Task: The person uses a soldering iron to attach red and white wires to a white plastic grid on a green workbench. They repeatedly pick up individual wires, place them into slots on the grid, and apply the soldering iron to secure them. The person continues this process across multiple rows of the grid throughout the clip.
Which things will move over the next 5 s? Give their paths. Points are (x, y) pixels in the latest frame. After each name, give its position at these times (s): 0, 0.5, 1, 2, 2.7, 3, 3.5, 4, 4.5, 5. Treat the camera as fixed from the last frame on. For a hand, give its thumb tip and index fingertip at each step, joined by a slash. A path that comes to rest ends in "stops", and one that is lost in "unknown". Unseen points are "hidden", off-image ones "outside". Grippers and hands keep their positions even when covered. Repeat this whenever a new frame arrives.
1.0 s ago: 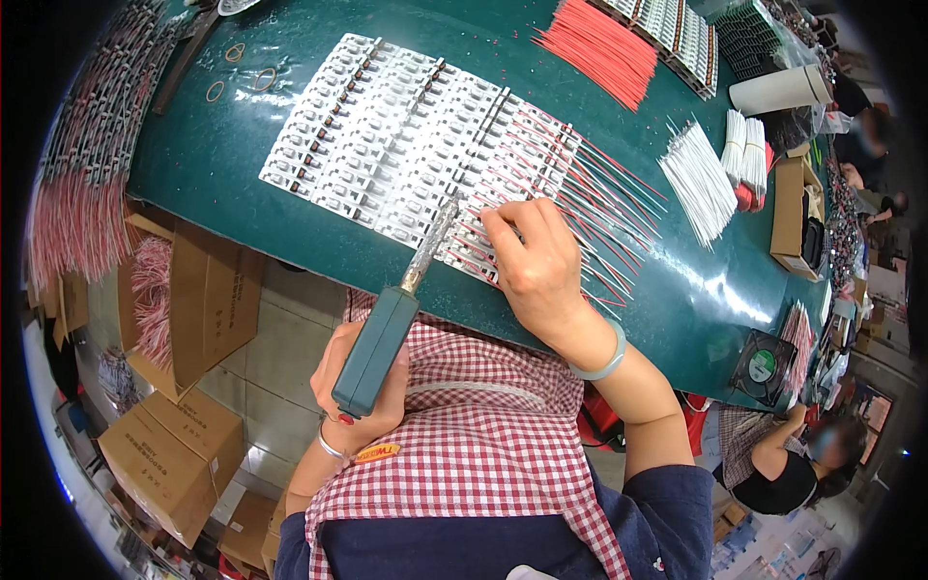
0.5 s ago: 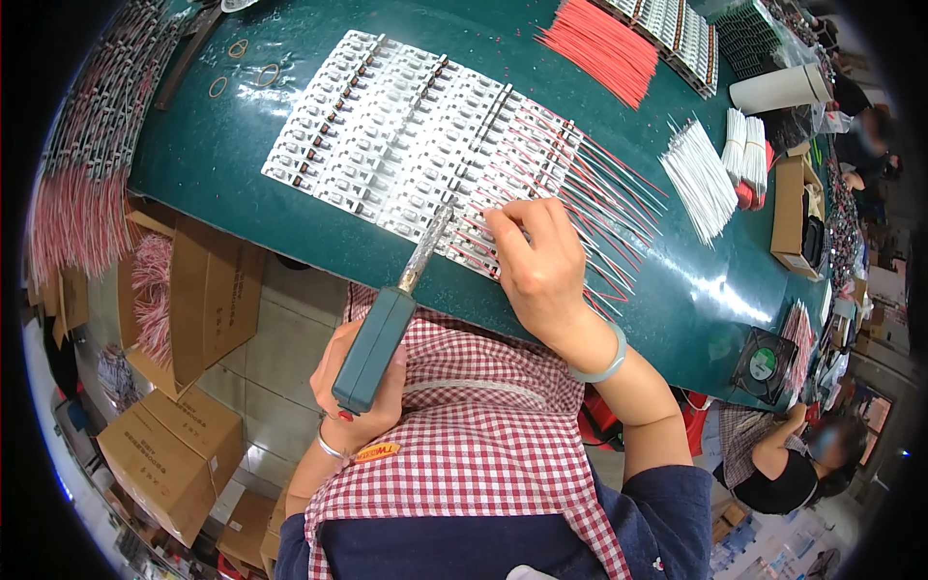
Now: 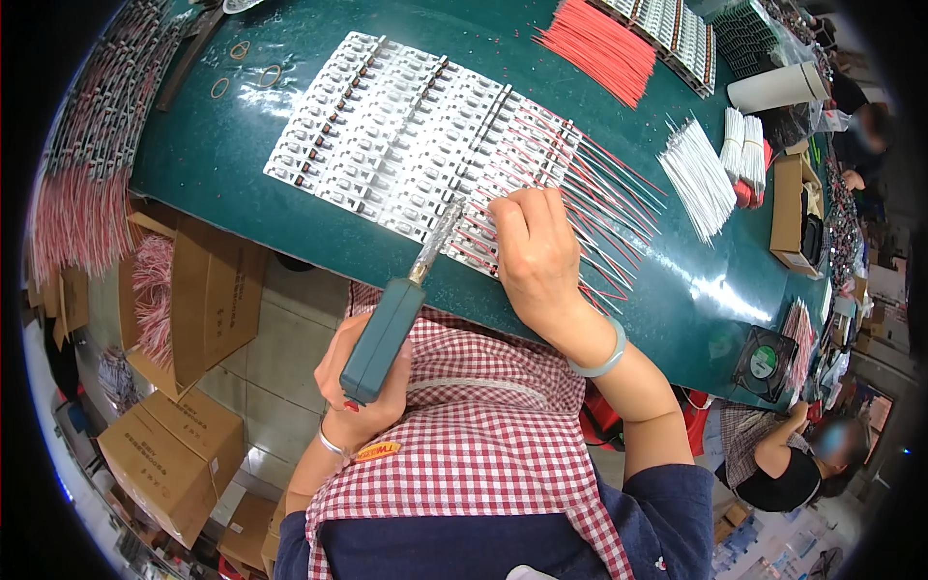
teal soldering iron: (400, 303) (402, 301) (393, 309) (395, 313) (410, 298) (408, 298) (385, 298) (375, 287) (359, 294) (361, 296)
small bunch of white wires: hidden hidden hidden hidden hidden hidden hidden (698, 170) (727, 180) (613, 217)
left hand: (402, 345)/(392, 326) (404, 343)/(394, 324) (399, 347)/(390, 330) (400, 351)/(387, 329) (408, 342)/(399, 325) (407, 341)/(398, 326) (393, 344)/(378, 321) (389, 335)/(369, 314) (376, 342)/(363, 323) (385, 354)/(366, 311)
right hand: (504, 226)/(501, 211) (503, 226)/(500, 209) (498, 232)/(495, 221) (497, 233)/(494, 223) (492, 213)/(496, 211) (491, 213)/(497, 210) (503, 213)/(505, 207) (679, 175)/(682, 167) (692, 163)/(684, 153) (571, 207)/(561, 196)

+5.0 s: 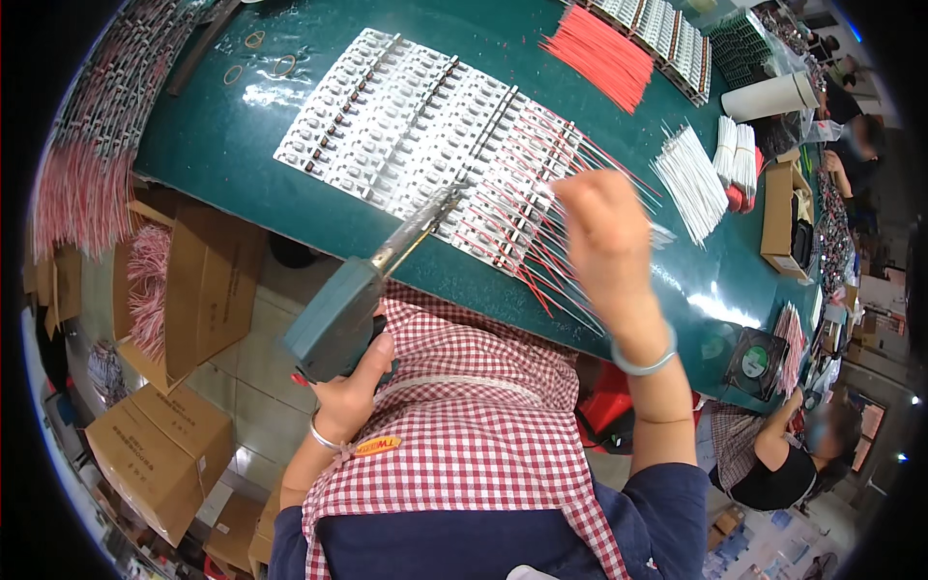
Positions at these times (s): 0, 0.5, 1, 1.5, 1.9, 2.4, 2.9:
teal soldering iron: (362, 284) (392, 303) (407, 308) (387, 315) (405, 306) (390, 312) (381, 315)
small bunch of white wires: (612, 213) (539, 243) (540, 245) (541, 245) (540, 244) (540, 243) (539, 253)
left hand: (385, 343)/(367, 300) (393, 350)/(386, 334) (396, 350)/(389, 337) (391, 353)/(382, 339) (401, 344)/(390, 327) (395, 350)/(385, 335) (387, 354)/(375, 335)
right hand: (571, 203)/(562, 191) (497, 239)/(484, 223) (498, 244)/(484, 222) stops

